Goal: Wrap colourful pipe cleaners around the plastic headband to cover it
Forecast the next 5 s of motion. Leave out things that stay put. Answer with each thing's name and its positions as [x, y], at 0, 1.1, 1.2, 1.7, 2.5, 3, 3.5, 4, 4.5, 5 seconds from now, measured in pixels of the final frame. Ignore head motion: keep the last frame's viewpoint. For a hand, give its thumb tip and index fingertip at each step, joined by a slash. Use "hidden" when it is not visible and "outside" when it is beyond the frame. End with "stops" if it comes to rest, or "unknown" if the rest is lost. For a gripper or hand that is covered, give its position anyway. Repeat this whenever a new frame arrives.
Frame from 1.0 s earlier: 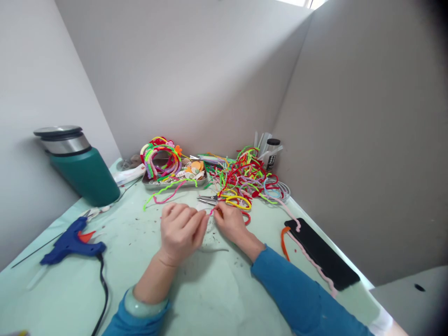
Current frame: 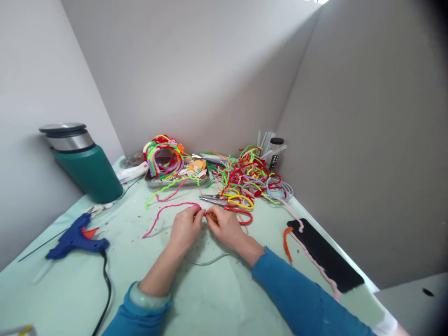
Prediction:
pink pipe cleaner: [175, 205] [176, 198] [175, 207] [184, 194] [190, 192] [188, 200] [163, 239] [167, 231] [169, 229] [207, 229]
left hand: [203, 210]/[202, 219] [203, 210]/[198, 222] [202, 208]/[199, 219] [203, 215]/[210, 210] [203, 215]/[209, 210] [204, 215]/[208, 212] [204, 215]/[203, 217] [204, 216]/[207, 217] [202, 219]/[206, 218] [207, 223]/[206, 214]

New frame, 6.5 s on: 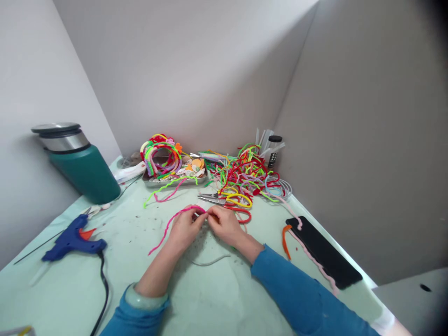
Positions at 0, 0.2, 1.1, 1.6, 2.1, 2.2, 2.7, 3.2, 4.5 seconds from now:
pink pipe cleaner: [178, 213] [177, 214] [175, 217] [178, 205] [188, 194] [183, 195] [178, 203] [178, 206] [205, 227]

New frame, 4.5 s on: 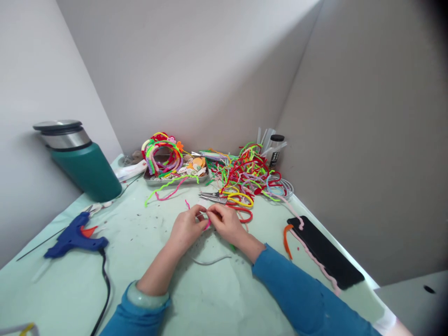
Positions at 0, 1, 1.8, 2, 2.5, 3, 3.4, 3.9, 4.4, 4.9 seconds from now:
pink pipe cleaner: [206, 226] [183, 207] [177, 208] [176, 209] [170, 225] [168, 233] [168, 225] [168, 224] [168, 222] [203, 229]
left hand: [206, 220]/[207, 213] [204, 207]/[204, 213] [207, 213]/[204, 219] [206, 213]/[203, 221] [204, 211]/[202, 218] [203, 215]/[210, 211] [204, 216]/[209, 215] [205, 215]/[206, 215] [203, 220]/[207, 217] [207, 220]/[208, 216]

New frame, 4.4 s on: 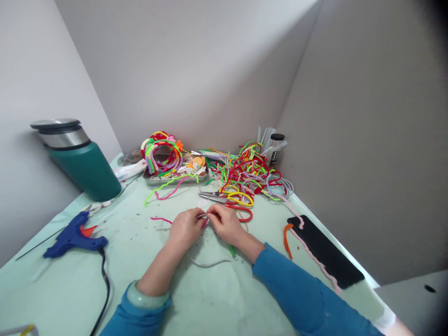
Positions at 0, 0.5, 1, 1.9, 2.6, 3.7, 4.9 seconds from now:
pink pipe cleaner: [168, 221] [203, 229] [200, 218] [182, 201] [183, 202] [189, 197] [167, 231]
left hand: [202, 219]/[206, 216] [207, 219]/[207, 215] [207, 211]/[207, 212] [205, 208]/[202, 218] [206, 212]/[205, 216] [205, 212]/[206, 211] [204, 215]/[207, 215]

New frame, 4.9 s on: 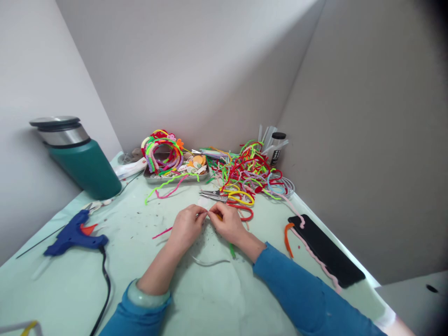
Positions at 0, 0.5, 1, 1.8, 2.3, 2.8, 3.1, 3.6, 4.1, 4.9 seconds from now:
pink pipe cleaner: [168, 230] [168, 227] [175, 216] [206, 223] [207, 221] [202, 215] [183, 209] [180, 211] [180, 209] [185, 204]
left hand: [204, 214]/[208, 214] [207, 214]/[207, 220] [205, 217]/[208, 222] [210, 215]/[208, 213] [213, 217]/[208, 213] [208, 207]/[207, 213] [210, 209]/[208, 210] [206, 211]/[205, 213] [207, 211]/[207, 215] [205, 206]/[203, 216]

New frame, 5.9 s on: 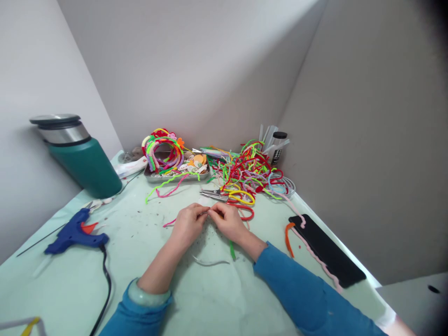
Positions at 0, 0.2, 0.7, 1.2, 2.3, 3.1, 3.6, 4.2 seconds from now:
pink pipe cleaner: [173, 222] [173, 221] [205, 219] [206, 218] [201, 228] [182, 211] [183, 212] [186, 214]
left hand: [206, 214]/[213, 210] [206, 213]/[212, 210] [207, 213]/[209, 216] [205, 214]/[207, 214] [208, 210]/[209, 209] [208, 208]/[205, 217] stops

